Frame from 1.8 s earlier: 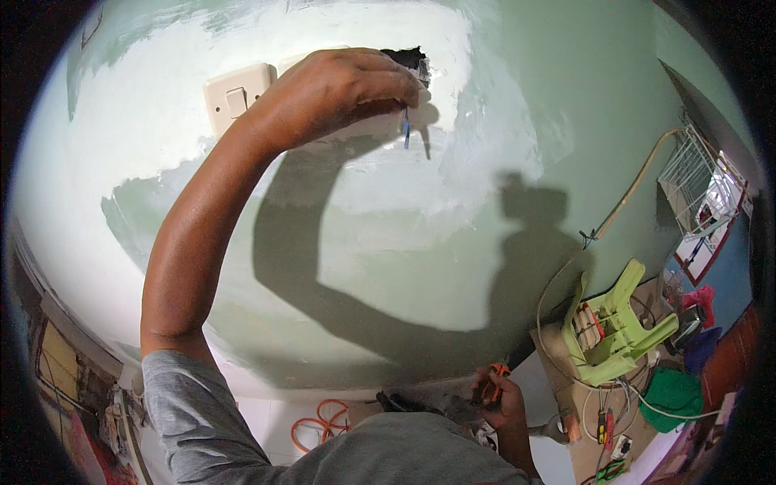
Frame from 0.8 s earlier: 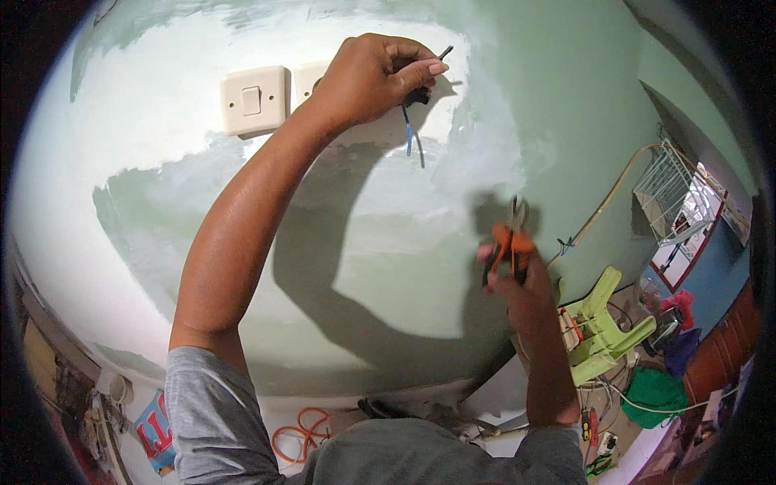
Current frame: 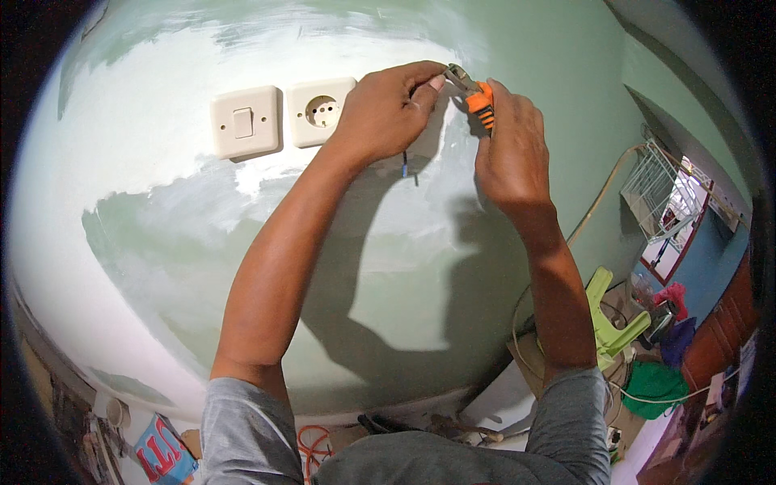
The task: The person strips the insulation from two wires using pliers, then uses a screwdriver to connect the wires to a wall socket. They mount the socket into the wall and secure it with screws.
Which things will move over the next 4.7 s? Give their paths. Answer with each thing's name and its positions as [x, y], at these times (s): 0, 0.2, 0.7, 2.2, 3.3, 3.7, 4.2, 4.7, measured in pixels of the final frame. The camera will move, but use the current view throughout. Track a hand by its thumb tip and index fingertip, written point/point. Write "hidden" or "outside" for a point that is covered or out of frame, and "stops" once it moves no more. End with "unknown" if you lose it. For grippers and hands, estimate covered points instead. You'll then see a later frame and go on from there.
orange-handled cutting pliers: [478, 101] [478, 100] [475, 101] [476, 135] [469, 133] [472, 136] [473, 140] [582, 156]
dark grey wire: [445, 73] [443, 73] [442, 76] [450, 101] [451, 99] [445, 105] [441, 108] [435, 108]
left hand: [442, 82]/[434, 73] [436, 86]/[438, 75] [441, 86]/[434, 81] [439, 107]/[444, 108] [442, 105]/[436, 116] [464, 144]/[437, 119] [466, 151]/[420, 121] [467, 132]/[418, 127]
right hand: [495, 133]/[495, 86] [494, 129]/[493, 87] [493, 133]/[488, 93] [463, 169]/[463, 154] [469, 163]/[482, 147] [456, 168]/[463, 163] [463, 173]/[463, 167] [560, 159]/[568, 154]

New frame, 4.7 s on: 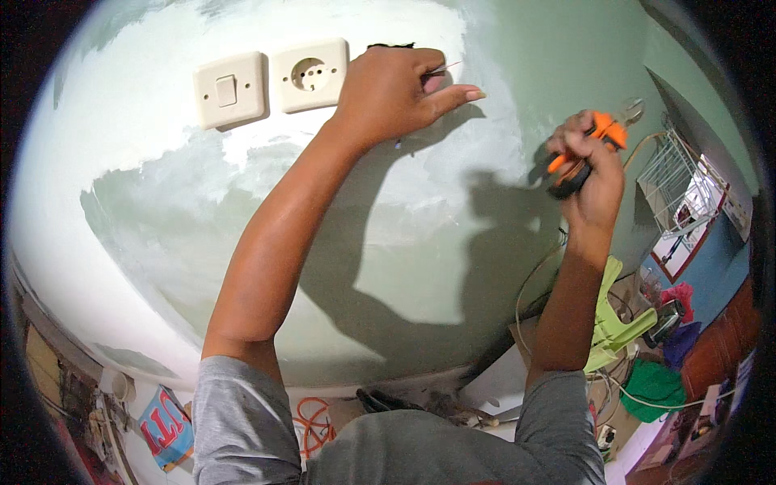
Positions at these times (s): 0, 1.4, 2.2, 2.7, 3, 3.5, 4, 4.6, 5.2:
orange-handled cutting pliers: [600, 133] [481, 123] [466, 112] [465, 112] [465, 112] [459, 118] [457, 124] [569, 140] [455, 357]
dark grey wire: [436, 70] [431, 54] stops
blue wire: [399, 143] [447, 79] [446, 79] [446, 77] [447, 78] [448, 78] [443, 82] [435, 83] hidden
left hand: [472, 97]/[417, 91] [428, 93]/[441, 75] [435, 88]/[436, 74] [436, 88]/[433, 77] [437, 88]/[432, 77] [434, 90]/[425, 77] [452, 134]/[420, 90] [460, 116]/[404, 105] [322, 182]/[328, 142]
right hand: [575, 133]/[584, 130] [474, 146]/[486, 123] [461, 134]/[477, 116] [461, 136]/[475, 119] [461, 135]/[474, 118] [445, 146]/[453, 129] [436, 156]/[439, 140] [542, 123]/[549, 124] [443, 370]/[450, 364]

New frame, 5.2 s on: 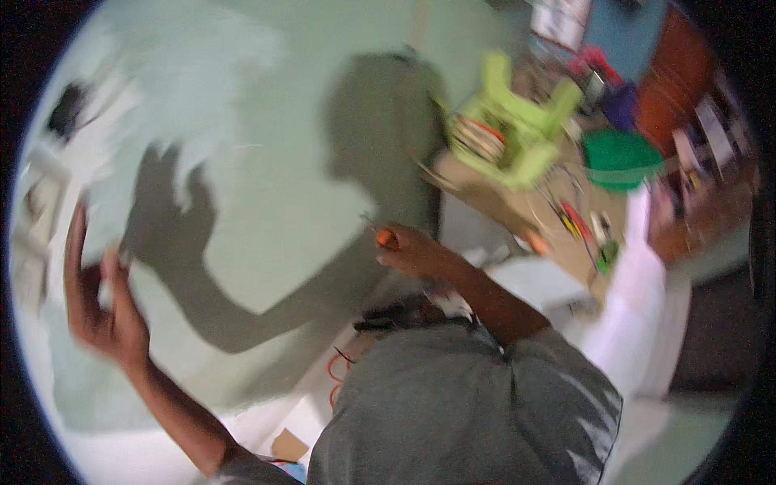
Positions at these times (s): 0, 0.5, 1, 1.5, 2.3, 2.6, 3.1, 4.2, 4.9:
orange-handled cutting pliers: [386, 239] [561, 211] [547, 213] [547, 213] [547, 213] [547, 213] [547, 213] [547, 213] hidden
cream socket with black terminal block: [601, 227] [601, 227] [601, 220] [620, 202] [371, 288] [336, 305] [322, 360] [205, 421] [204, 410]
black and yellow screwdriver: [565, 219] [565, 219] [565, 219] [565, 219] hidden hidden hidden [281, 334] [244, 346]
left hand: [105, 247]/[83, 215] [253, 313]/[250, 301] [260, 300]/[256, 289] [296, 290]/[296, 280] [363, 280]/[390, 267] [335, 299]/[350, 282] [338, 355]/[336, 319] [252, 392]/[212, 367] [252, 387]/[212, 371]
right hand: [383, 260]/[386, 248] [552, 220]/[560, 205] [599, 219]/[612, 212] [614, 205]/[622, 198] [510, 209]/[512, 186] [570, 210]/[574, 203] [573, 199]/[577, 200] [319, 319]/[293, 296] [280, 322]/[256, 316]

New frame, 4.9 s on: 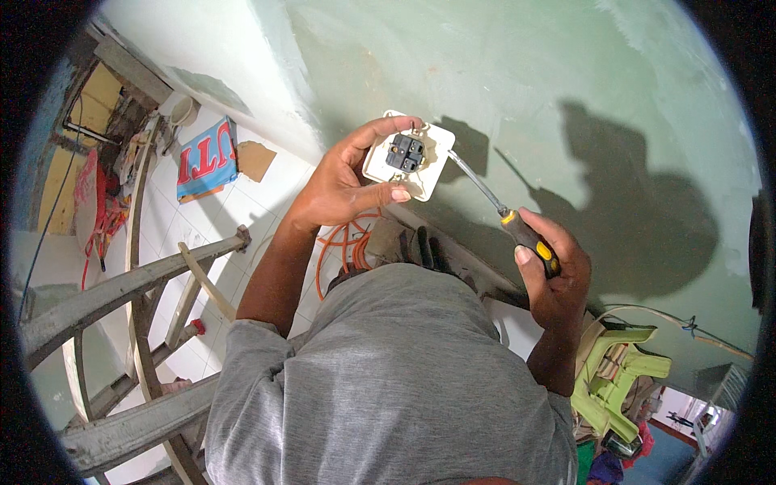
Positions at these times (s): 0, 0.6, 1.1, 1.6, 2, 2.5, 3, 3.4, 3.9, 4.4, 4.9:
cream socket with black terminal block: [409, 155] [395, 140] [361, 146] [367, 169] [384, 190] [371, 184] [368, 181] [377, 188] stops
black and yellow screwdriver: [514, 223] [501, 220] [447, 217] [439, 234] [450, 246] [443, 241] [444, 235] [440, 238] [437, 242] [433, 243] [436, 249]
left hand: [410, 195]/[411, 121] [363, 146]/[396, 118] [318, 134]/[390, 123] [321, 179]/[384, 149] [352, 210]/[390, 161] [338, 200]/[380, 159] [343, 198]/[378, 159] [350, 205]/[385, 169] [349, 212]/[384, 172] [339, 202]/[384, 168] [338, 206]/[384, 166]
right hand: [522, 252]/[525, 215] [506, 247]/[506, 215] [457, 248]/[457, 211] [452, 262]/[448, 231] [471, 250]/[433, 249] [452, 255]/[436, 235] [443, 260]/[448, 224] [442, 264]/[446, 240] [447, 257]/[437, 250] [441, 261]/[426, 258] [439, 269]/[439, 243]

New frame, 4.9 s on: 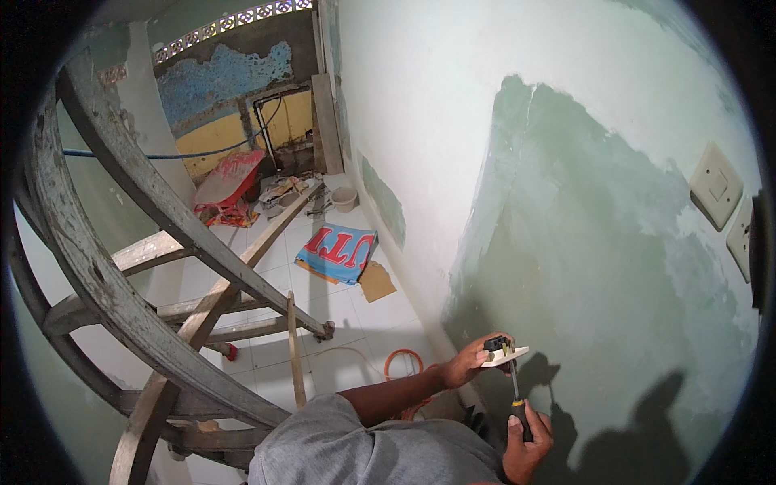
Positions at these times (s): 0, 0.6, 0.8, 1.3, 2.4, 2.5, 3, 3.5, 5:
cream socket with black terminal block: [503, 353] [504, 356] [508, 355] [503, 350] [516, 375] [517, 376] [520, 376] [519, 375] [511, 362]
black and yellow screwdriver: [519, 409] [517, 409] [522, 409] [517, 404] [527, 422] [524, 426] [527, 431] [527, 429] [533, 425]
left hand: [483, 352]/[514, 343] [485, 354]/[514, 347] [489, 353]/[516, 342] [488, 350]/[509, 338] [501, 382]/[525, 357] [501, 382]/[526, 357] [501, 379]/[527, 356] [504, 376]/[525, 360] [495, 333]/[530, 358]
right hand: [519, 418]/[525, 404] [516, 421]/[521, 410] [522, 414]/[527, 402] [517, 415]/[516, 403] [520, 433]/[537, 412] [521, 439]/[527, 418] [532, 440]/[531, 430] [524, 440]/[533, 426] [525, 439]/[542, 421]

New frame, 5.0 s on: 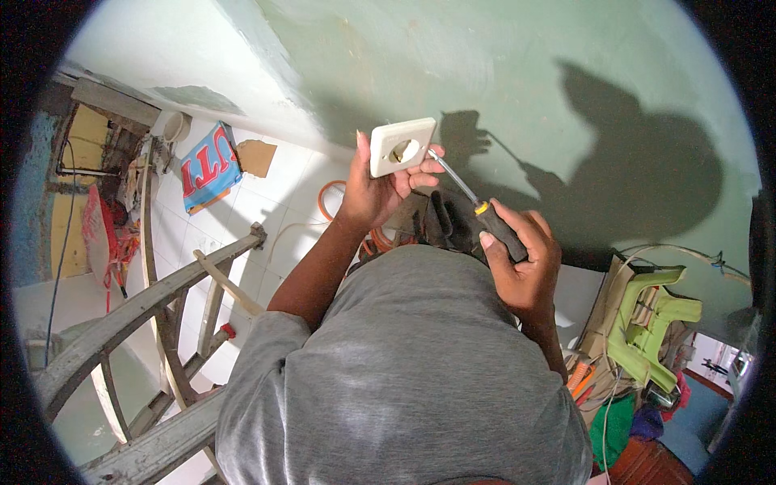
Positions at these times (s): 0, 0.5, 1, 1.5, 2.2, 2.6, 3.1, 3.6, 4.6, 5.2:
cream socket with black terminal block: [401, 147] [412, 153] [405, 152] [405, 141] [404, 131] [404, 132] [418, 146] [425, 157] [441, 166] [452, 168]
black and yellow screwdriver: [486, 213] [458, 222] [448, 237] [452, 234] [453, 227] [453, 225] [461, 235] [465, 245] [469, 261] [481, 261]
left hand: [351, 130]/[425, 127] [365, 134]/[430, 133] [368, 153]/[409, 133] [367, 162]/[409, 114] [365, 144]/[409, 109] [367, 147]/[410, 112] [393, 158]/[413, 128] [403, 169]/[416, 131] [416, 178]/[434, 139] [427, 184]/[447, 139]
right hand: [487, 237]/[495, 204] [464, 246]/[470, 213] [468, 246]/[448, 235] [459, 251]/[457, 220] [458, 248]/[457, 216] [455, 249]/[462, 213] [465, 257]/[468, 221] [456, 263]/[463, 224] [472, 277]/[471, 253] [487, 274]/[484, 253]

